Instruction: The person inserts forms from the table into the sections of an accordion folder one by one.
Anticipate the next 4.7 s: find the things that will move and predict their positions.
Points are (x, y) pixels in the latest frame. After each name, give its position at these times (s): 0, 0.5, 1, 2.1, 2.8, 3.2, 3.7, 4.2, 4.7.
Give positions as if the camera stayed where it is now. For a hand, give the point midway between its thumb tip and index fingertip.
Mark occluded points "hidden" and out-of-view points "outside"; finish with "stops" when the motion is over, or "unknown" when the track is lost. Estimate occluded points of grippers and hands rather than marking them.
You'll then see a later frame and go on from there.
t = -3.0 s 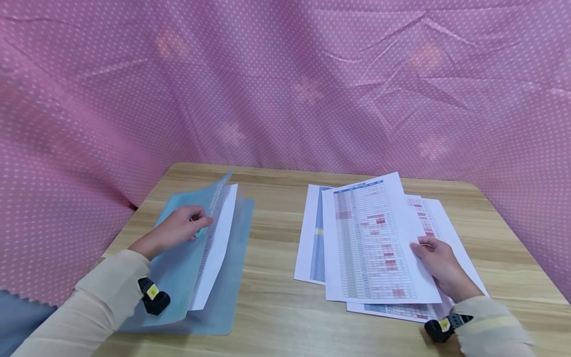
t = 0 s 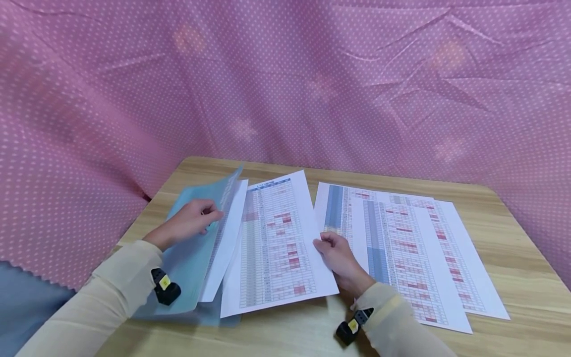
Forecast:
form with gray column and blue header: (275, 241) (262, 241) (251, 242) (242, 249) (237, 249) (233, 249) (231, 249) (228, 250) hidden
right hand: (310, 239) (297, 240) (286, 239) (258, 240) (242, 238) (235, 238) (229, 236) (225, 236) (225, 235)

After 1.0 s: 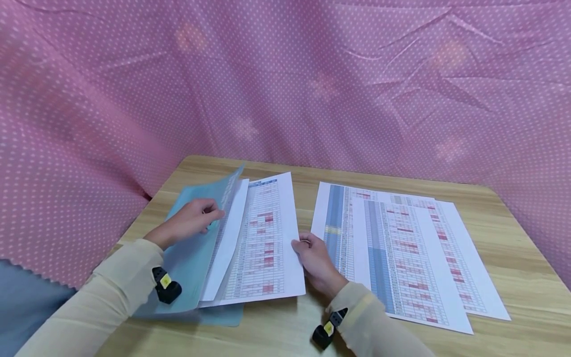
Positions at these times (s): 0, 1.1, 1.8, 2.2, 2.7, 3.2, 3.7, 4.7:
form with gray column and blue header: (252, 241) (244, 248) (238, 248) (235, 248) (232, 248) (229, 249) hidden hidden
right hand: (288, 239) (259, 239) (244, 237) (237, 237) (231, 235) (227, 235) (226, 234) (299, 230)

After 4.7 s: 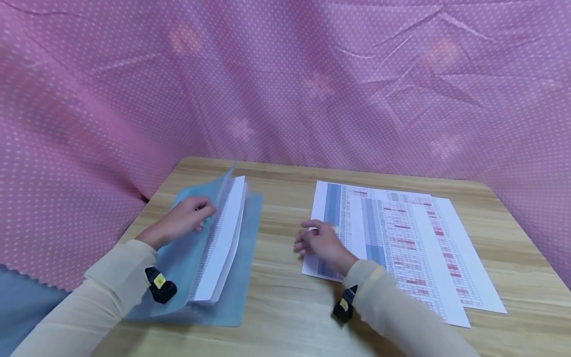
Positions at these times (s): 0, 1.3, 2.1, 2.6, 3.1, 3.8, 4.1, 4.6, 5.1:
form with two-tone blue column: (402, 255) (402, 255) (402, 253) (402, 248) (365, 237) (328, 235) (316, 238) (303, 238) (298, 239)
right hand: (297, 229) (422, 244) (428, 248) (424, 235) (386, 222) (352, 224) (338, 226) (325, 224) (320, 224)

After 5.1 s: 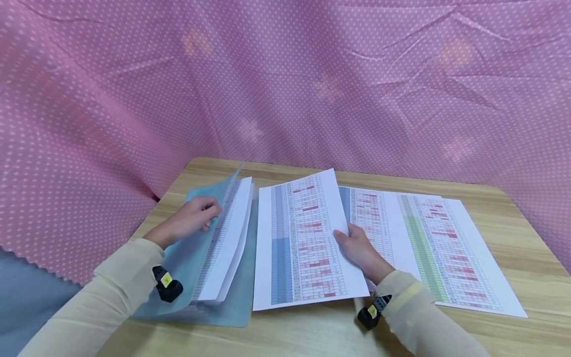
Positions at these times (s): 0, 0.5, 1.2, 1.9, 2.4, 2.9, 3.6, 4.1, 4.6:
form with two-tone blue column: (306, 241) (299, 243) (297, 244) (290, 241) (288, 242) (273, 245) (252, 251) (247, 256) (247, 256)
right hand: (328, 226) (321, 228) (319, 228) (312, 227) (311, 228) (297, 232) (270, 233) (260, 236) (262, 236)

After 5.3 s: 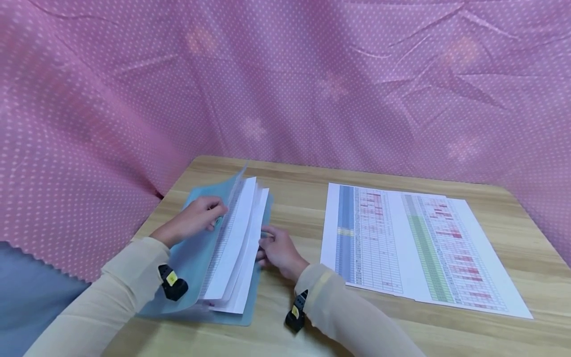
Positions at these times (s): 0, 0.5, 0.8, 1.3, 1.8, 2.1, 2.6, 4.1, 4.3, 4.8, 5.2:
form with green column: (455, 250) (455, 250) (455, 250) (455, 250) (455, 250) (455, 250) (455, 250) (449, 234) (443, 222) (413, 223) (391, 224)
form with blue column and yellow highlight: (369, 237) (369, 237) (369, 237) (369, 237) (369, 237) (369, 237) (369, 237) (369, 237) (358, 233) (358, 211) (358, 211)
right hand: (254, 232) (248, 233) (245, 233) (247, 233) (308, 222) (369, 221) (457, 244) (485, 227) (484, 215) unknown

